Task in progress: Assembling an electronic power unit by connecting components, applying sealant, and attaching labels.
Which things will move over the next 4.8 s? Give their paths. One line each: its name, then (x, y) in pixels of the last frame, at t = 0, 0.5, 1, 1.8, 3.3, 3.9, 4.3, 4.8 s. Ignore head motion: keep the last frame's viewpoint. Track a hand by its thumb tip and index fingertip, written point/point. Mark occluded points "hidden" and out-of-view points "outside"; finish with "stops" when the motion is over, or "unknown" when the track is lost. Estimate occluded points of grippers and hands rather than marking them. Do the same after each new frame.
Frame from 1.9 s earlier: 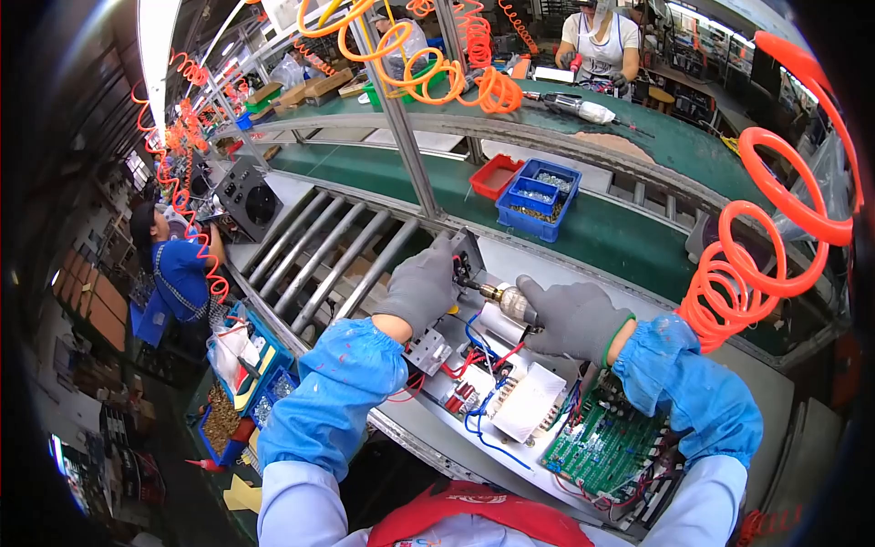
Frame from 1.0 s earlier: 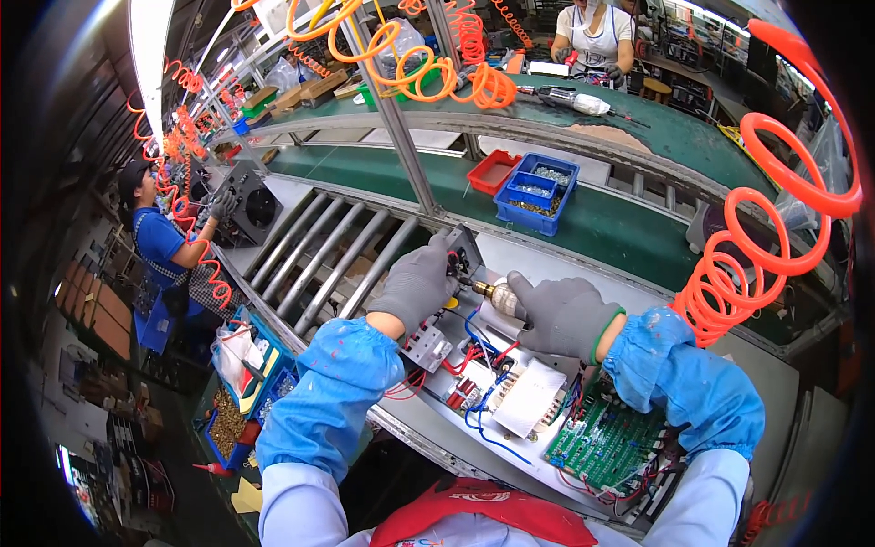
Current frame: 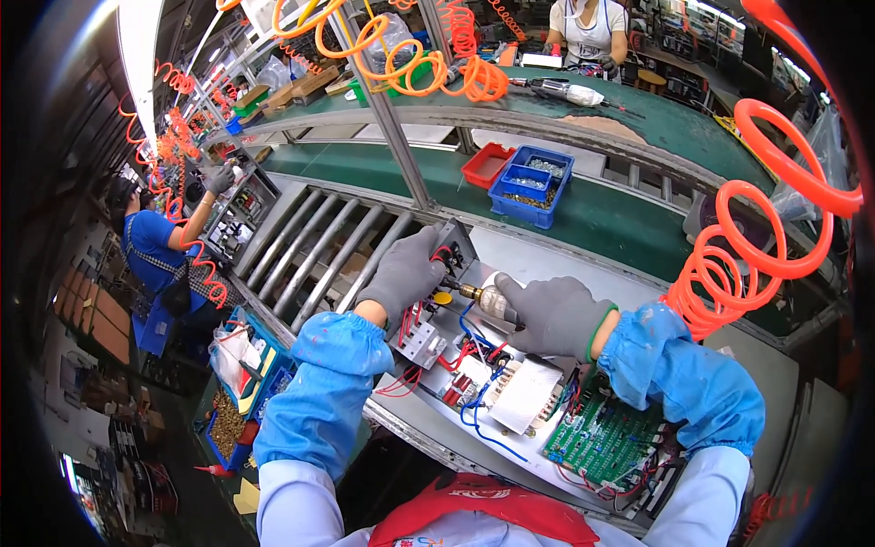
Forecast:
silver pneumatic screwdriver: (510, 308) (661, 193) (678, 146) hidden (675, 127) stops
red sealant squeeze bottle: hidden hidden hidden (688, 444) (508, 274) (506, 279) stops
left hand: (437, 263)/(431, 248) (448, 272)/(433, 258) (447, 269)/(441, 255) (426, 269)/(420, 236) (436, 296)/(425, 249) stops
right hand: (516, 337)/(508, 283) (648, 155)/(644, 167) (639, 170)/(645, 156) (674, 449)/(686, 456) (512, 295)/(529, 261) (512, 300)/(525, 264) (512, 297)/(527, 261) (511, 305)/(524, 266)

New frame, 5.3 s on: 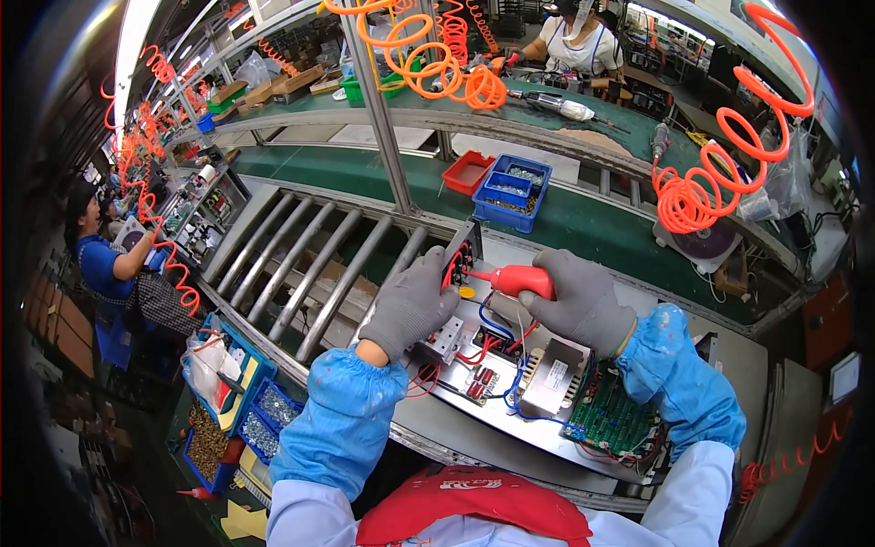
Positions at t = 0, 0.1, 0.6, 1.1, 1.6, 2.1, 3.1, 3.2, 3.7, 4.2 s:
red sealant squeeze bottle: (520, 282) (520, 282) (519, 285) (565, 265) (623, 250) (621, 257) (700, 279) (713, 315) (540, 464) (534, 452)
left hand: (450, 293)/(433, 246) (451, 294)/(433, 245) (452, 296)/(434, 249) (448, 317)/(433, 290) (457, 294)/(438, 277) (459, 271)/(436, 263) (474, 277)/(463, 265) (473, 275)/(462, 265) (479, 265)/(474, 257) (473, 244)/(469, 228)
right hand: (529, 300)/(538, 266) (529, 301)/(538, 267) (528, 304)/(536, 271) (582, 273)/(585, 254) (653, 245)/(634, 252) (653, 249)/(630, 257) (732, 293)/(708, 279) (745, 334)/(718, 312) (541, 485)/(572, 458) (532, 466)/(558, 451)

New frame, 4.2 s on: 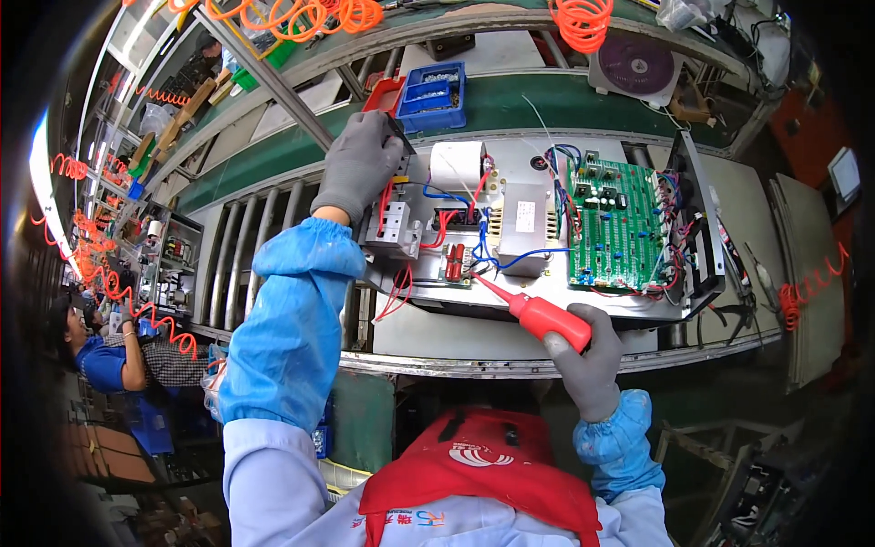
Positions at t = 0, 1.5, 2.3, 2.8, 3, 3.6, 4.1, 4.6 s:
red sealant squeeze bottle: (547, 320) (548, 307) (539, 300) (537, 309) (538, 313) (631, 377) (644, 365) (648, 366)
open power unit chassis with circuit board: (530, 226) (521, 228) (518, 225) (511, 222) (514, 222) (531, 224) (539, 229) (541, 229)
right hand: (551, 337)/(573, 311) (550, 319)/(566, 296) (538, 315)/(562, 290) (534, 325)/(558, 298) (534, 328)/(560, 304) (621, 394)/(652, 377) (632, 381)/(664, 370) (637, 378)/(667, 369)

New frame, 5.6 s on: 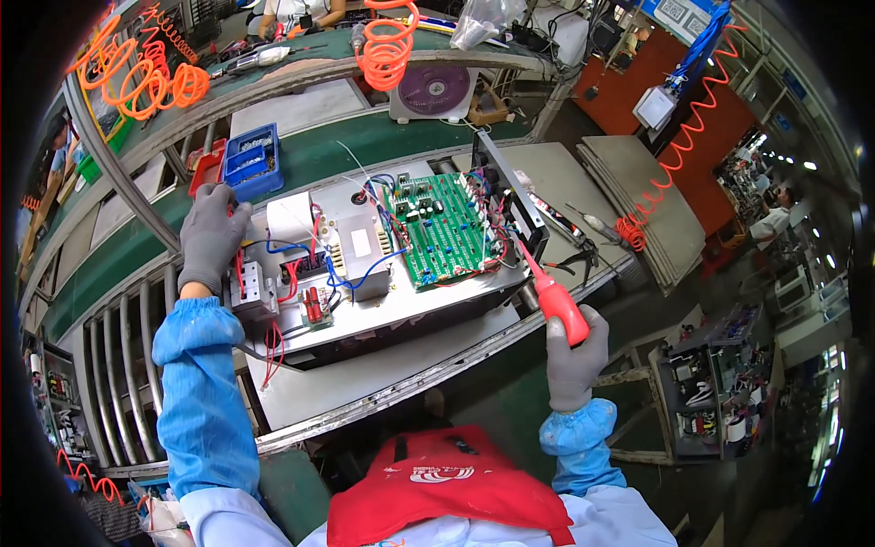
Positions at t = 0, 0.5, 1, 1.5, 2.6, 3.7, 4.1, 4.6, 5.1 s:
red sealant squeeze bottle: (561, 308) (550, 298) (547, 297) (547, 297) (536, 306) (536, 305) (544, 310) (541, 313) (535, 304)
open power unit chassis with circuit board: (377, 256) (377, 254) (378, 253) (375, 253) (371, 253) (373, 254) (369, 258) (364, 254) (354, 251)
right hand: (553, 321)/(580, 309) (539, 309)/(568, 304) (538, 309)/(566, 306) (538, 308)/(565, 303) (527, 318)/(553, 312) (528, 315)/(554, 310) (542, 326)/(564, 314) (540, 325)/(555, 316) (537, 315)/(552, 305)

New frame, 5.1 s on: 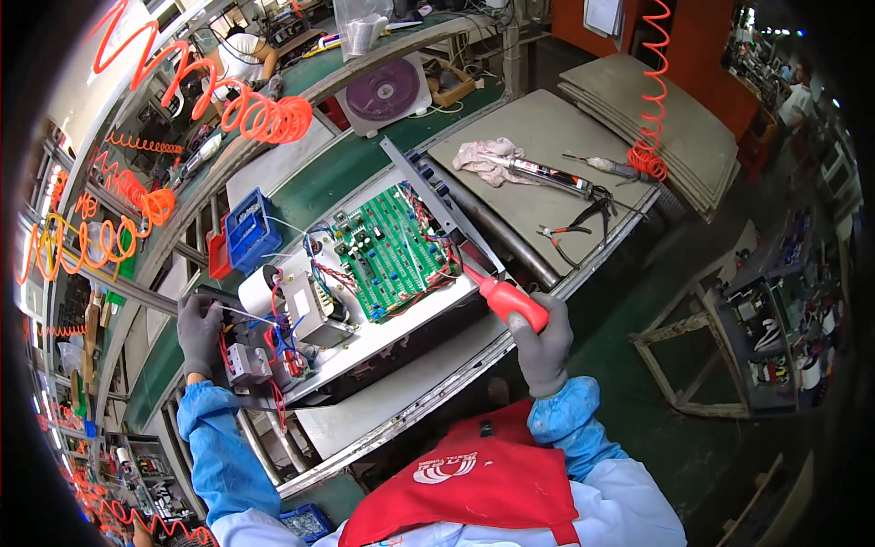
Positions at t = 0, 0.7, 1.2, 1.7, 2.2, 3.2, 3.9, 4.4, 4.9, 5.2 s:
red sealant squeeze bottle: (511, 302) (509, 296) (539, 312) (504, 329) (503, 330) (487, 176) (361, 134) (311, 137) stops
open power unit chassis with circuit board: (336, 293) (332, 292) (339, 295) (342, 297) (341, 298) (322, 284) (311, 265) (305, 254) stops
left hand: (214, 305)/(208, 302) (215, 306)/(208, 304) (216, 302)/(210, 297) (219, 301)/(212, 298) (218, 302)/(212, 299) (199, 311)/(202, 292) (388, 380)/(365, 376) (395, 396)/(373, 380) (393, 395)/(370, 375) (389, 392)/(366, 374)
right hand: (514, 316)/(535, 296) (510, 307)/(528, 290) (545, 327)/(559, 307) (499, 338)/(518, 325) (500, 337)/(519, 325) (486, 204)/(491, 197) (370, 121)/(378, 106) (310, 139)/(313, 118) (308, 139)/(310, 119) (306, 140)/(306, 120)

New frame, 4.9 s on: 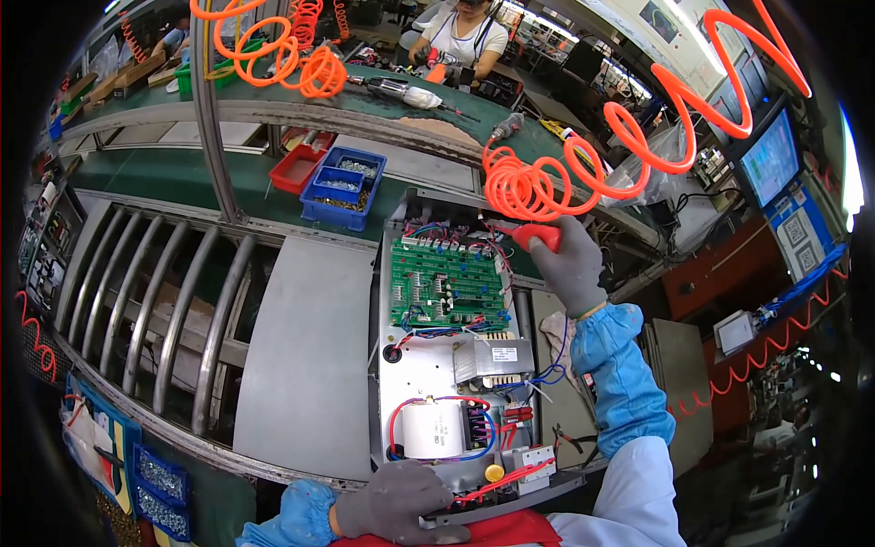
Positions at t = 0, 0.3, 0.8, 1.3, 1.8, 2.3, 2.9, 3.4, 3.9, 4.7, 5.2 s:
red sealant squeeze bottle: (536, 237) (534, 236) (523, 232) (513, 250) (498, 242) (501, 238) (501, 233) (496, 230) (523, 264) (517, 252) (512, 242)
right hand: (534, 240)/(550, 225) (531, 238)/(548, 224) (521, 234)/(533, 216) (516, 253)/(528, 231) (500, 250)/(507, 230) (501, 242)/(513, 226) (502, 235)/(512, 223) (500, 233)/(509, 216) (526, 268)/(536, 249) (518, 255)/(526, 238) (514, 244)/(520, 229)

